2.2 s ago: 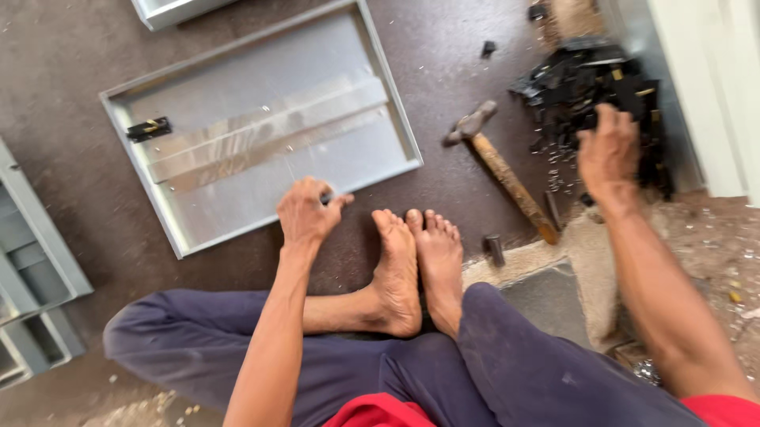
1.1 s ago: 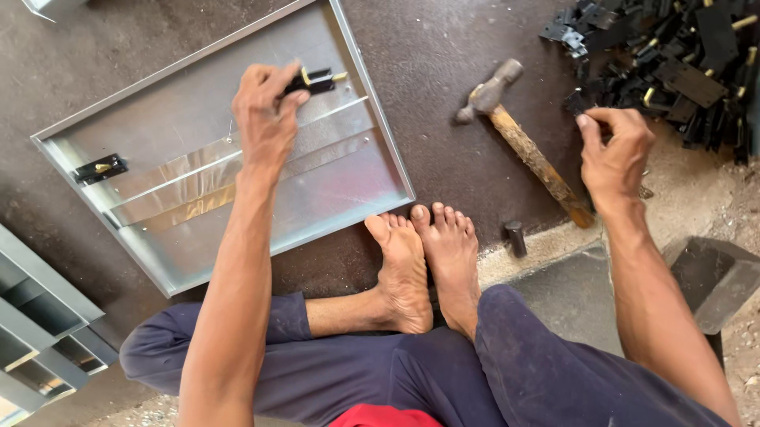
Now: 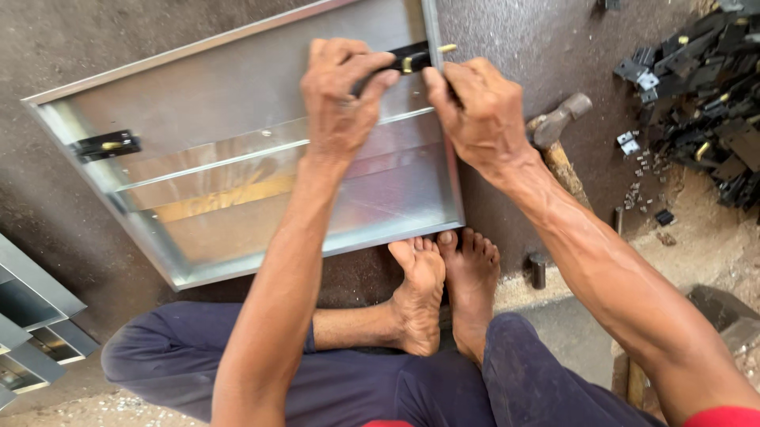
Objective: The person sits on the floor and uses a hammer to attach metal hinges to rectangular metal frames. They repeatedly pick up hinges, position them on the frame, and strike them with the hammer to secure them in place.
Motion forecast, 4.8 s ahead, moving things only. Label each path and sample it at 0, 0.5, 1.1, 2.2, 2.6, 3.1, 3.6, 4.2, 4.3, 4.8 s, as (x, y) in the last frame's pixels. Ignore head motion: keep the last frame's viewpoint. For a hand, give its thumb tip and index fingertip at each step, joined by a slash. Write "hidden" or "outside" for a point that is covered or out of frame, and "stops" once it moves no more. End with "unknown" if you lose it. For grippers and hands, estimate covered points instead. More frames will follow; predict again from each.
ball-peen hammer with wooden handle: (563, 168) (563, 168) (503, 196) outside (675, 202) outside (624, 228) (614, 224) (607, 218) (566, 223)
rectangular metal frame with plastic-film strip: (261, 148) (276, 151) (270, 173) (296, 173) stops
black hinge with brass pin: (406, 61) (432, 71) (427, 114) (460, 124) stops
thin steel punch: (619, 221) (619, 221) (619, 221) (509, 105) (439, 30) (465, 28) (435, 8) (626, 249) stops
thick cylindrical steel punch: (537, 270) (537, 270) (537, 270) (537, 270) (537, 270) (537, 270) (537, 270) (561, 231) (547, 201) (455, 16)
left hand: (397, 72)/(390, 55) (418, 66)/(408, 45) (423, 66)/(410, 68) (607, 222)/(611, 217) (458, 40)/(461, 16) (452, 27)/(461, 2) (445, 15)/outside (523, 225)/(554, 217) (499, 157)/(511, 130) (452, 21)/outside
right hand: (437, 80)/(448, 77) (550, 186)/(593, 164) (525, 182)/(526, 189) outside/(706, 249) (633, 224)/(607, 241) (655, 199)/(620, 206) (590, 186)/(579, 209) (601, 235)/(592, 256) (593, 232)/(584, 256) (570, 222)/(561, 250)

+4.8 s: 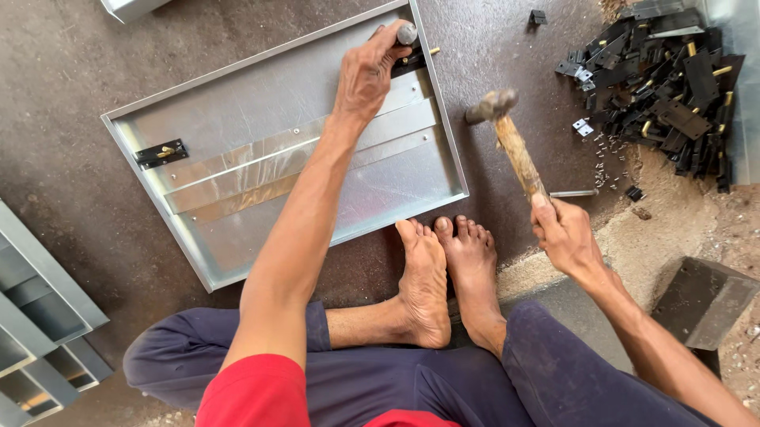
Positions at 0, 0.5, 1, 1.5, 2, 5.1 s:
ball-peen hammer with wooden handle: (520, 160) (482, 94) (488, 118) (589, 210) (589, 210) (468, 97)
rectangular metal frame with plastic-film strip: (291, 148) (291, 148) (291, 148) (307, 147) (309, 149) hidden
black hinge with brass pin: (408, 62) (408, 62) (408, 62) (428, 59) (405, 29) (405, 29)
thick cylindrical steel punch: (406, 34) (420, 29) (399, 18) (516, 114) stops
left hand: (405, 43)/(412, 18) (404, 39)/(414, 16) (400, 30)/(400, 7) (406, 74)/(398, 49) (373, 227)/(359, 225) unknown
right hand: (536, 192)/(536, 222) (509, 140)/(514, 168) (502, 158)/(505, 180) (588, 164)/(595, 161) (550, 149)/(548, 143) (488, 151)/(490, 170)

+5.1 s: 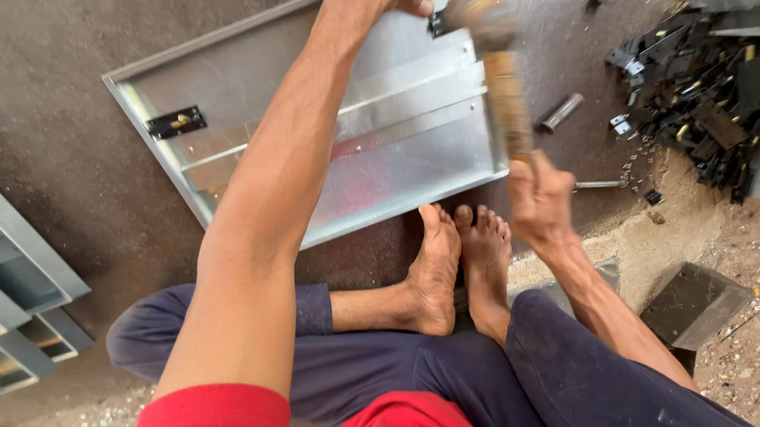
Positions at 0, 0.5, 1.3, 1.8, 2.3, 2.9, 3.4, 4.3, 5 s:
ball-peen hammer with wooden handle: (508, 104) (489, 106) (480, 94) (581, 63) (548, 113) stops
rectangular metal frame with plastic-film strip: hidden hidden (330, 121) (324, 117) (277, 188) outside outside hidden hidden
rectangular metal frame with square patch marks: outside outside outside outside outside outside outside outside (260, 117)
black hinge with brass pin: (442, 23) (442, 23) (442, 23) (442, 23) (383, 149) hidden hidden hidden hidden
right hand: (518, 161)/(514, 178) (519, 162)/(513, 179) (516, 144)/(517, 167) (582, 122)/(603, 120) (406, 259)/(396, 241) (264, 320)/(249, 315) (340, 228)/(337, 219) (565, 181)/(580, 163) (745, 122)/outside

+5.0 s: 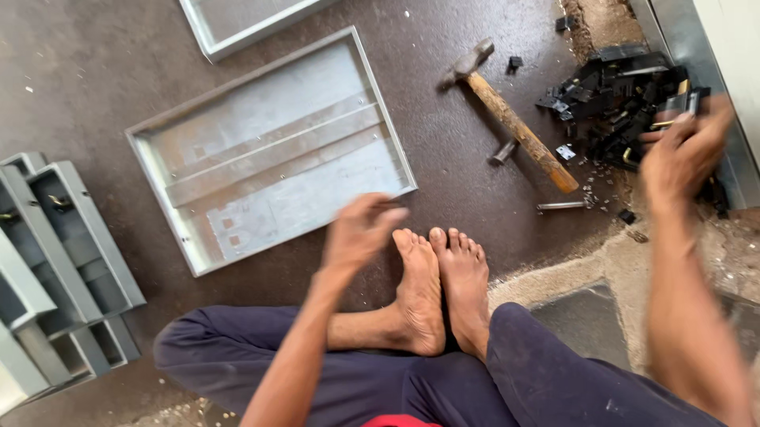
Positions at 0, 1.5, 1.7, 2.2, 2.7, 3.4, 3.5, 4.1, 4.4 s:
ball-peen hammer with wooden handle: (511, 122) (511, 122) (511, 122) (511, 122) (511, 122) (511, 122) (511, 122) (503, 119) (493, 128)
rectangular metal frame with square patch marks: (273, 152) (256, 151) (251, 155) (248, 146) (261, 156) (266, 157) (275, 153) (264, 151) (264, 154)
black hinge with brass pin: (682, 109) (377, 155) (379, 157) (379, 153) (389, 153) (387, 144) stops
small pink packet: hidden hidden hidden hidden (476, 184) (506, 275) (509, 280) (564, 235) (564, 235)
left hand: (394, 215)/(383, 200) (367, 164)/(367, 154) (369, 164)/(373, 156) (375, 167)/(371, 155) (382, 161)/(377, 151) (391, 149)/(375, 152) (394, 150)/(377, 150) (395, 155)/(377, 151) (393, 159)/(380, 151)
right hand: (666, 112)/(680, 100) (416, 170)/(411, 163) (410, 179)/(406, 171) (408, 139)/(404, 122) (401, 156)/(411, 156) (511, 269)/(526, 262) (520, 275)/(527, 267) (501, 145)/(528, 127) (493, 170)/(501, 175)

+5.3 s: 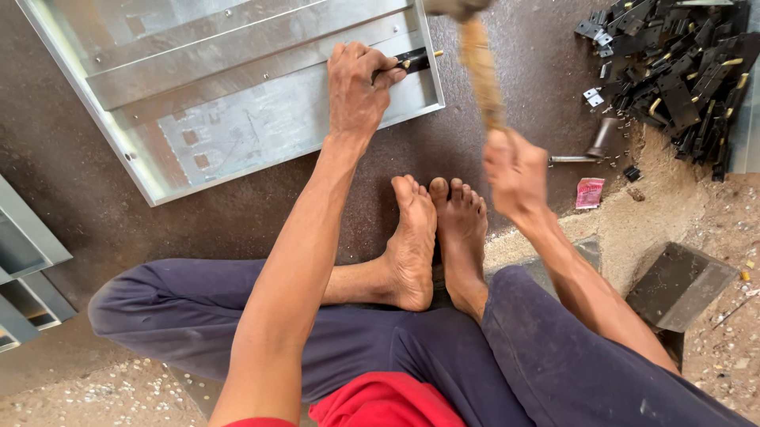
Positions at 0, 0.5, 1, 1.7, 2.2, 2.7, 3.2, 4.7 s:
ball-peen hammer with wooden handle: (483, 77) (689, 135) (515, 143) (462, 95) (561, 215) (555, 200) (585, 85) (510, 193)
rectangular metal frame with square patch marks: (237, 50) (226, 64) (226, 64) (226, 64) (226, 64) (226, 64) (226, 64) (238, 58)
black hinge with brass pin: (407, 63) (388, 72) (388, 72) (388, 72) (388, 72) (388, 72) (388, 72) (394, 64)
thin steel punch: (574, 159) (504, 118) (381, 45) (381, 61) (554, 167) stops
thick cylindrical steel punch: (602, 136) (602, 136) (602, 136) (602, 136) (602, 136) (470, 44) (393, 47) (581, 141)
left hand: (403, 67)/(392, 62) (548, 169)/(570, 152) (377, 49)/(381, 29) (375, 54)/(384, 37) (558, 108)/(567, 104) (478, 66)/(486, 40) (393, 54)/(397, 33) (408, 125)/(381, 61)
right hand: (501, 133)/(495, 160) (665, 196)/(627, 211) (525, 186)/(516, 207) (485, 157)/(492, 167) (559, 259)/(548, 279) (555, 245)/(546, 268) (546, 164)/(533, 184) (590, 129)/(594, 123)

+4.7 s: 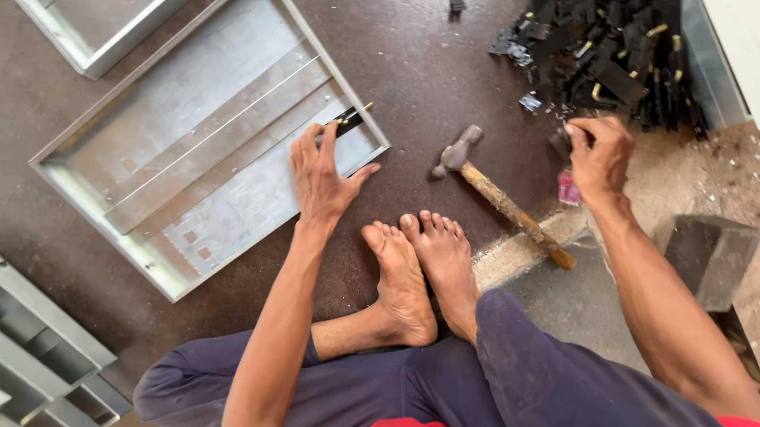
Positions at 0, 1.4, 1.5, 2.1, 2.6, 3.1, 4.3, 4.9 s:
ball-peen hammer with wooden handle: (506, 206) (523, 183) (494, 161) (453, 155) (449, 151) (448, 155) (502, 169) (510, 200)
rectangular metal frame with square patch marks: (214, 148) (223, 162) (219, 161) (222, 157) (224, 157) (222, 154) (230, 146) (211, 129)
black hinge with brass pin: (342, 123) (353, 113) (353, 113) (353, 113) (353, 113) (353, 113) (353, 113) (360, 46)
thick cylindrical steel punch: (562, 142) (556, 172) stops
left hand: (376, 169)/(335, 121) (353, 185)/(339, 180) (352, 186)/(339, 183) (353, 180)/(342, 178) (355, 180)/(344, 176) (346, 88)/(324, 90) (363, 88)/(334, 85) (342, 137)/(321, 123)
right hand: (572, 127)/(575, 120) (516, 238)/(525, 230) (495, 234)/(497, 226) (447, 210)/(458, 223) (442, 211)/(454, 220) (450, 211)/(460, 222) (503, 220)/(518, 230) (418, 188)/(425, 163)

